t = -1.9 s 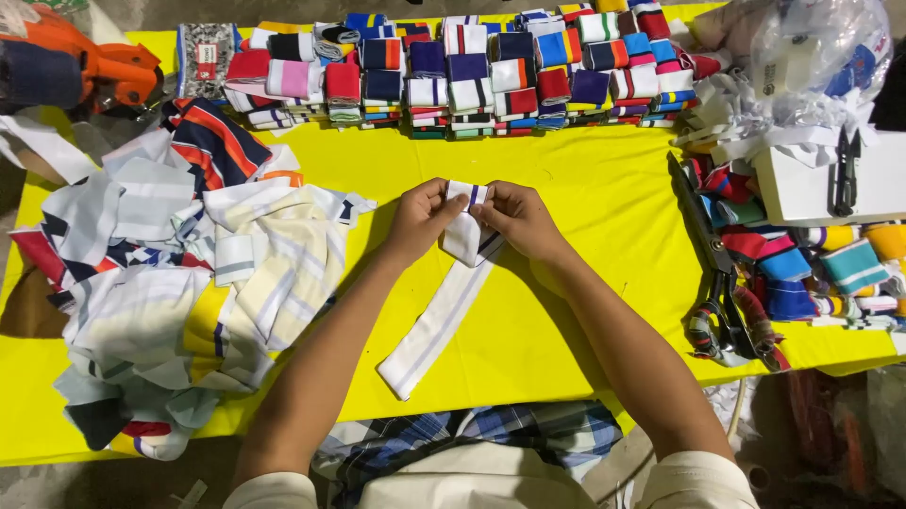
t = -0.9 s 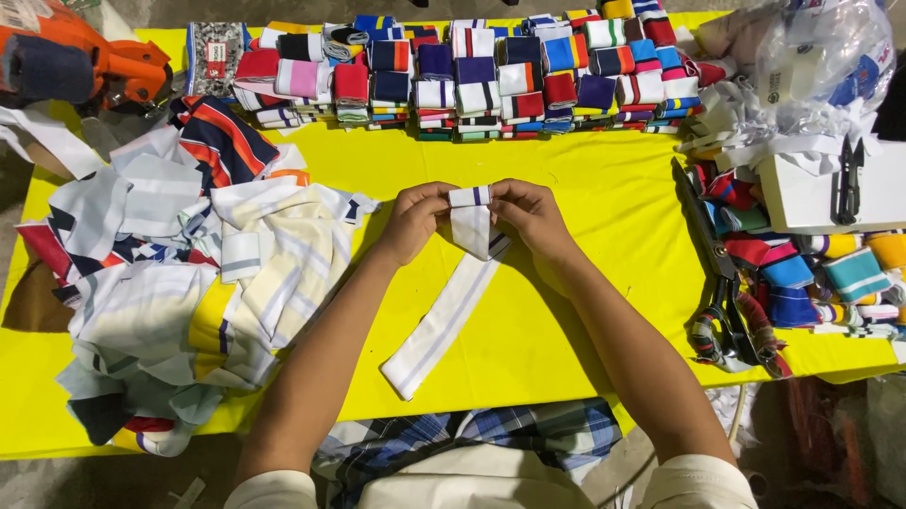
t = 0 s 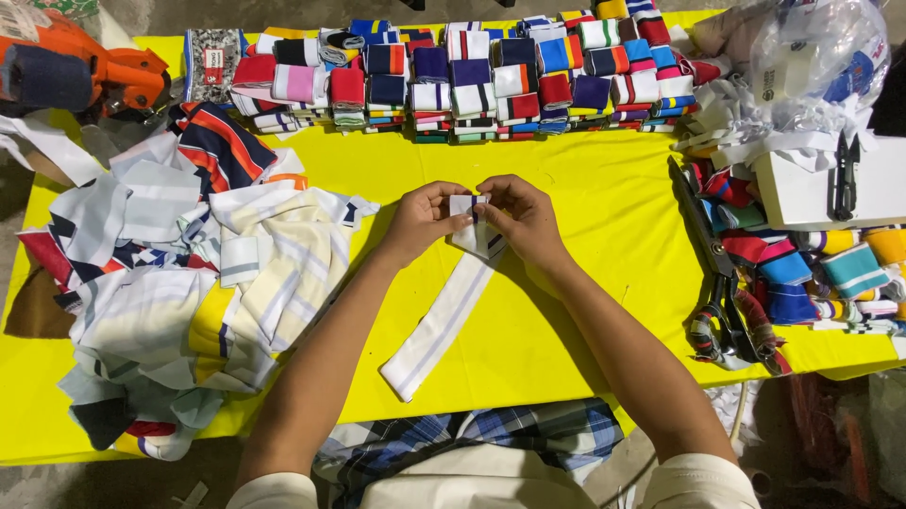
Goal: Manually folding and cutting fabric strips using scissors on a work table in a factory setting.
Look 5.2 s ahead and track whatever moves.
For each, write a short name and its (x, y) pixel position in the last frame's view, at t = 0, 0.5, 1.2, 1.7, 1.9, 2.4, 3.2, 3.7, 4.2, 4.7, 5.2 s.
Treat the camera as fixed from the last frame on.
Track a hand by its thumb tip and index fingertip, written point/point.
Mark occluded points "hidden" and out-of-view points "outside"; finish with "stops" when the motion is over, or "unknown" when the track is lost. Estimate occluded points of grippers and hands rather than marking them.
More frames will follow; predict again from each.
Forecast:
left hand: (471, 220)/(468, 190) (471, 214)/(468, 200) (463, 205)/(467, 199) (445, 202)/(463, 199) (465, 209)/(471, 195) (464, 199)/(461, 195) (467, 209)/(465, 198) (459, 207)/(465, 197) (456, 202)/(468, 196) (462, 201)/(460, 200) (469, 206)/(466, 196)

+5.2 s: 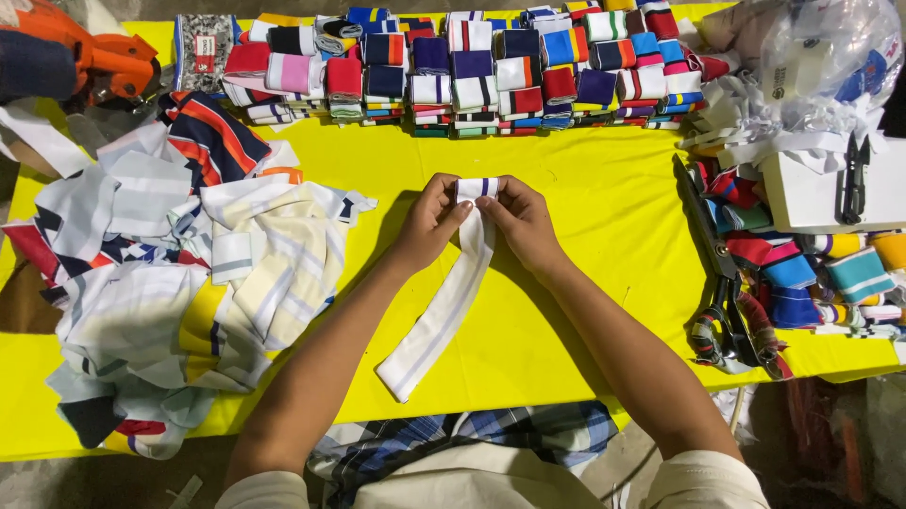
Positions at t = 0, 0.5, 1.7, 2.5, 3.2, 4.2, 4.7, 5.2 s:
left hand: (470, 204)/(467, 193) (467, 210)/(472, 201) (461, 197)/(463, 195) (465, 204)/(465, 194) (449, 199)/(461, 193) (470, 205)/(470, 198) (452, 202)/(460, 194) (463, 198)/(470, 180)

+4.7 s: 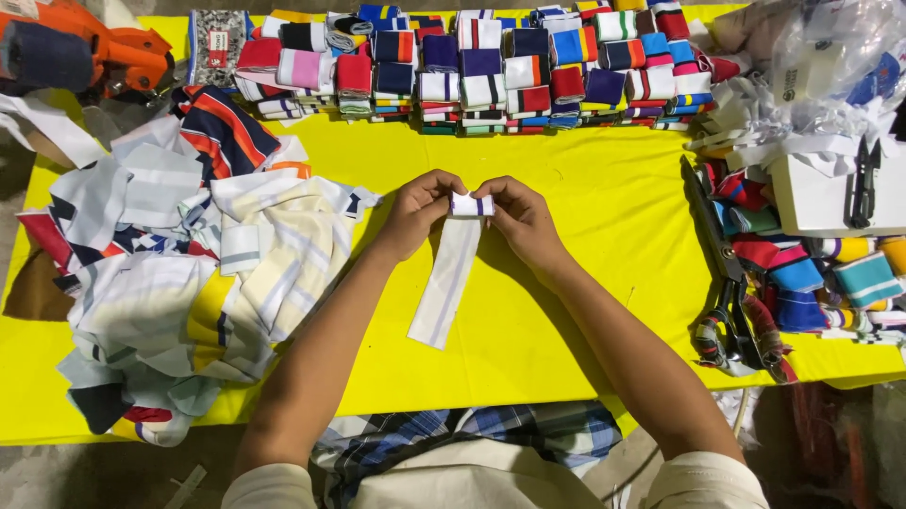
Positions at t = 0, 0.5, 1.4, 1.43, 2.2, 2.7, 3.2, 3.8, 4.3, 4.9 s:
white fabric strip with purple stripe: (453, 263) (455, 256) (456, 258) (456, 258) (459, 251) (464, 245) (462, 249) (462, 238) (465, 230) (469, 232)
right hand: (486, 208)/(476, 197) (488, 201)/(474, 191) (474, 207)/(479, 170) (474, 208)/(480, 170) (483, 203)/(477, 196) stops

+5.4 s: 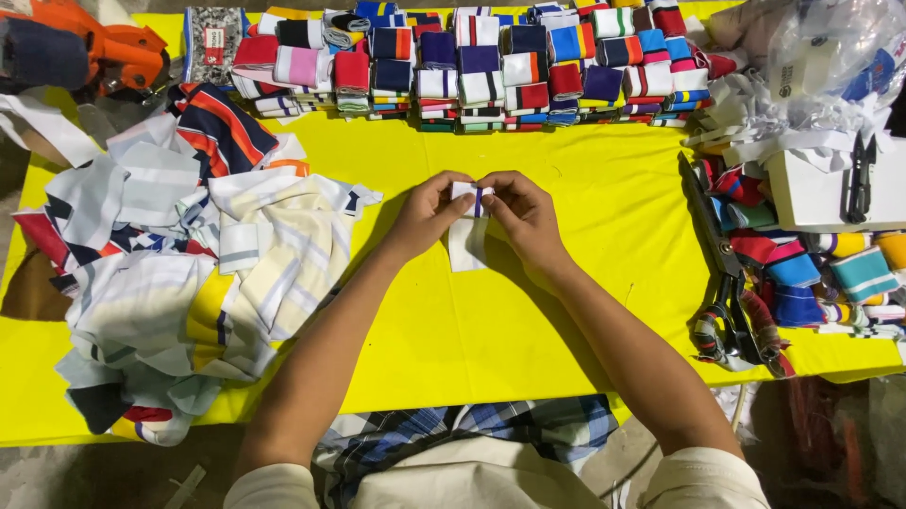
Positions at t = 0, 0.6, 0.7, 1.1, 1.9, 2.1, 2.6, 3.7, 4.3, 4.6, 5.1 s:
white fabric strip with purple stripe: (467, 223) (463, 212) (462, 214) (470, 205) (472, 201) (469, 199) (477, 206) (474, 194) (604, 57) (603, 27) (562, 76)
right hand: (485, 200)/(478, 180) (477, 207)/(474, 179) (476, 205)/(471, 194) (481, 197)/(477, 183) (489, 195)/(490, 170) (477, 204)/(472, 188) (500, 196)/(478, 186) (484, 199)/(479, 194) (621, 49)/(613, 56) (619, 21)/(615, 28) (572, 59)/(596, 58)

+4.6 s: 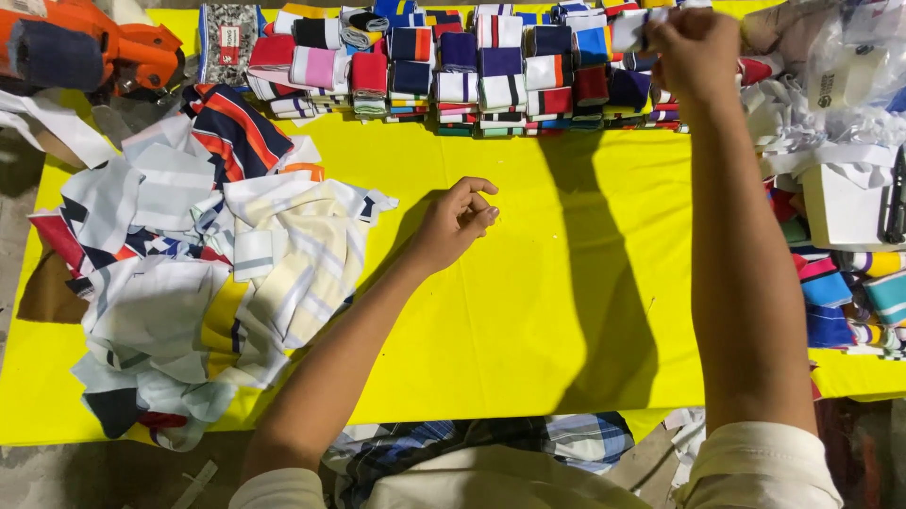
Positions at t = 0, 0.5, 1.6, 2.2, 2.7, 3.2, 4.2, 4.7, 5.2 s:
white fabric strip with purple stripe: (634, 30) (587, 78) stops
white fabric strip with black stripe: hidden hidden hidden (191, 140) (218, 159) (319, 251) (505, 215) (466, 236) (468, 172)
left hand: (494, 212)/(494, 196) (493, 213)/(494, 197) (178, 216)/(168, 203) (155, 76)/(165, 97) (197, 87)/(201, 87) (522, 245)/(520, 223) (359, 255)/(343, 261) (438, 239)/(448, 208) (449, 180)/(401, 99)
right hand: (652, 23)/(647, 30) (599, 62)/(625, 60) (519, 204)/(522, 178) (521, 207)/(523, 179) (522, 212)/(522, 182) (474, 256)/(466, 259) (705, 159)/(702, 161) (518, 209)/(506, 221) (500, 290)/(493, 299)

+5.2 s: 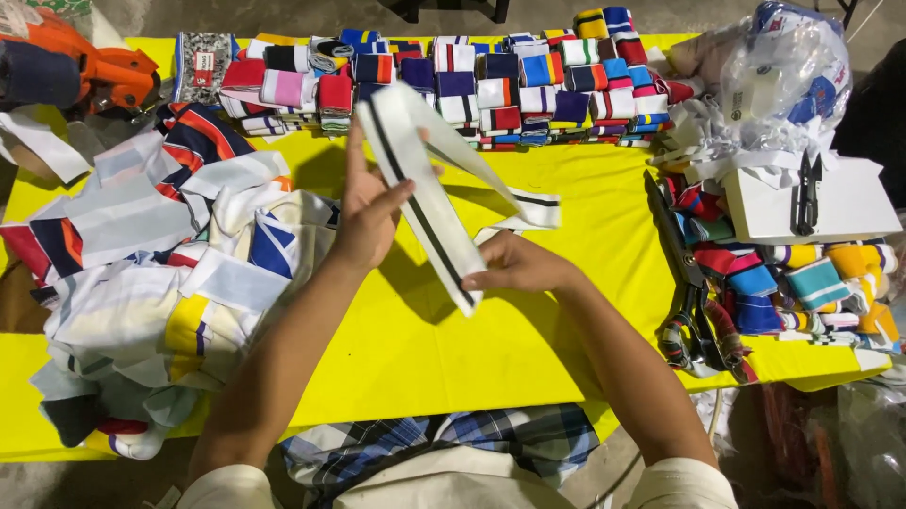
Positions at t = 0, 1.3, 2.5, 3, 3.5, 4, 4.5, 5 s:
white fabric strip with black stripe: (429, 177) (455, 234) (456, 264) (407, 227) (439, 273) (466, 248) (450, 270) (446, 272)
left hand: (410, 182)/(367, 114) (410, 336)/(416, 281) (475, 213)/(472, 207) (302, 96)/(302, 97) (450, 225)/(463, 192) (479, 269)/(491, 260) (462, 209)/(466, 208) (460, 205)/(462, 207)
right hand: (463, 286)/(456, 295) (557, 174)/(534, 159) (475, 210)/(472, 213) (454, 275)/(434, 270) (472, 221)/(457, 198) (520, 176)/(517, 176) (477, 211)/(475, 208) (464, 213)/(461, 212)

